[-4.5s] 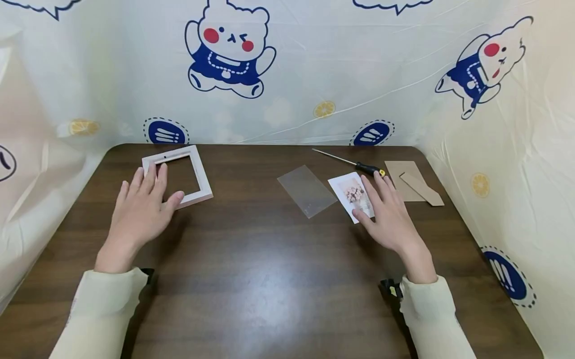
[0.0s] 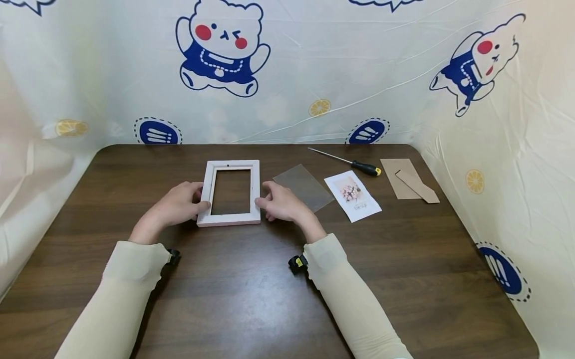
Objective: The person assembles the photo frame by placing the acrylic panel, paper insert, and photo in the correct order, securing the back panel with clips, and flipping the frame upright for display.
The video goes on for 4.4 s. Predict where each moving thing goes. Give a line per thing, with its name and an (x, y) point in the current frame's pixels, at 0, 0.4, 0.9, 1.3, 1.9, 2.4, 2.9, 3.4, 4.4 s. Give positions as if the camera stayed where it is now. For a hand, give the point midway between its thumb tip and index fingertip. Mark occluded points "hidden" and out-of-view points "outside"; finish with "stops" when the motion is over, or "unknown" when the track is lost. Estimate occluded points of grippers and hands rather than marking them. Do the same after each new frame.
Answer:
white photo frame: (230, 191) (237, 194) (244, 194) (249, 194) (255, 196) stops
left hand: (197, 195) (205, 196) (213, 196) (217, 196) (222, 198) stops
right hand: (251, 192) (255, 192) (260, 192) (262, 196) (268, 199) (270, 200) (291, 187) (306, 192) (298, 199)

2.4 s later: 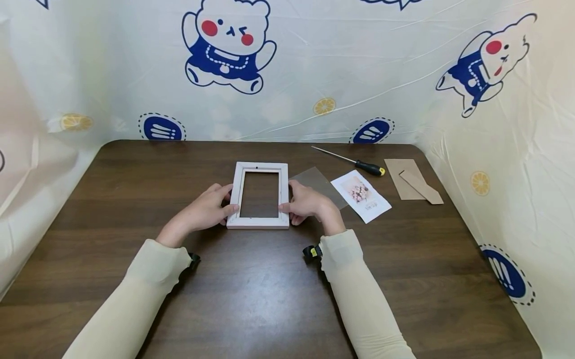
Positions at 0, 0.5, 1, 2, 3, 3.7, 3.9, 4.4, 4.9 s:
clear acrylic panel: (319, 188) (319, 188) (314, 191) (311, 188) (312, 187) (320, 170) (325, 168) (329, 175) (296, 169)
right hand: (273, 198) (295, 185) (310, 191) (302, 197) (302, 193) (312, 173) (319, 168) (326, 165) (302, 162)

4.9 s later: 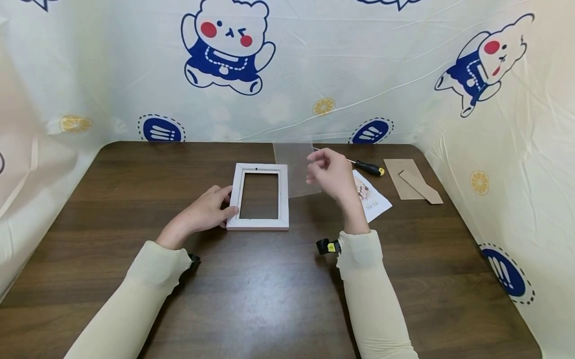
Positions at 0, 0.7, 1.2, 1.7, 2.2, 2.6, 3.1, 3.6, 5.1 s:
clear acrylic panel: (296, 170) (273, 174) (266, 183) (262, 188) (261, 191) stops
right hand: (301, 162) (278, 172) (270, 183) (266, 188) stops

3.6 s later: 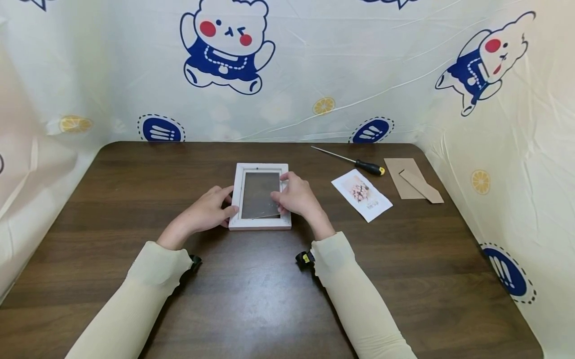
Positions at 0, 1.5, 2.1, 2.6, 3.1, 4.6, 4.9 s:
right hand: (267, 187) (266, 187) (264, 195) (265, 193) (266, 189) (346, 195) (345, 196)

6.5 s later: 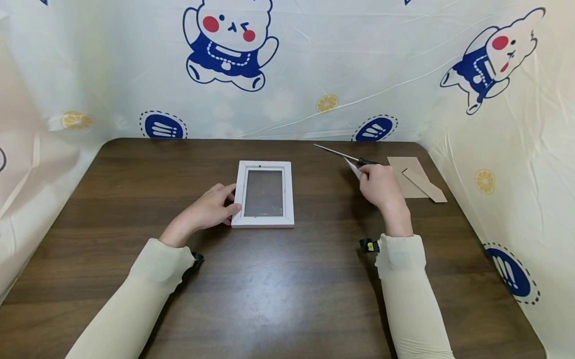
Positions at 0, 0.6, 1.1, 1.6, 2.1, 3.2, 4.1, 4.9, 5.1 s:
printed paper photo: (356, 172) (349, 173) (341, 170) (324, 168) (301, 171) (269, 188) (264, 191) stops
right hand: (353, 172) (356, 163) (348, 163) (333, 167) (308, 173) (276, 191) (272, 188) stops

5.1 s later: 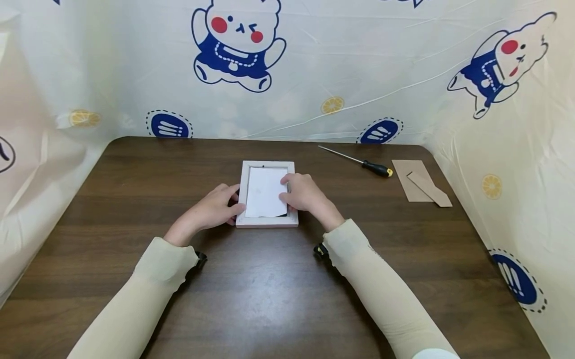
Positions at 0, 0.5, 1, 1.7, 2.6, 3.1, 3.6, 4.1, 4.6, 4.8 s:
right hand: (273, 189) (272, 188) (273, 188) (308, 173) (396, 160) (410, 168) (416, 175) (415, 186) (419, 184) (422, 185)

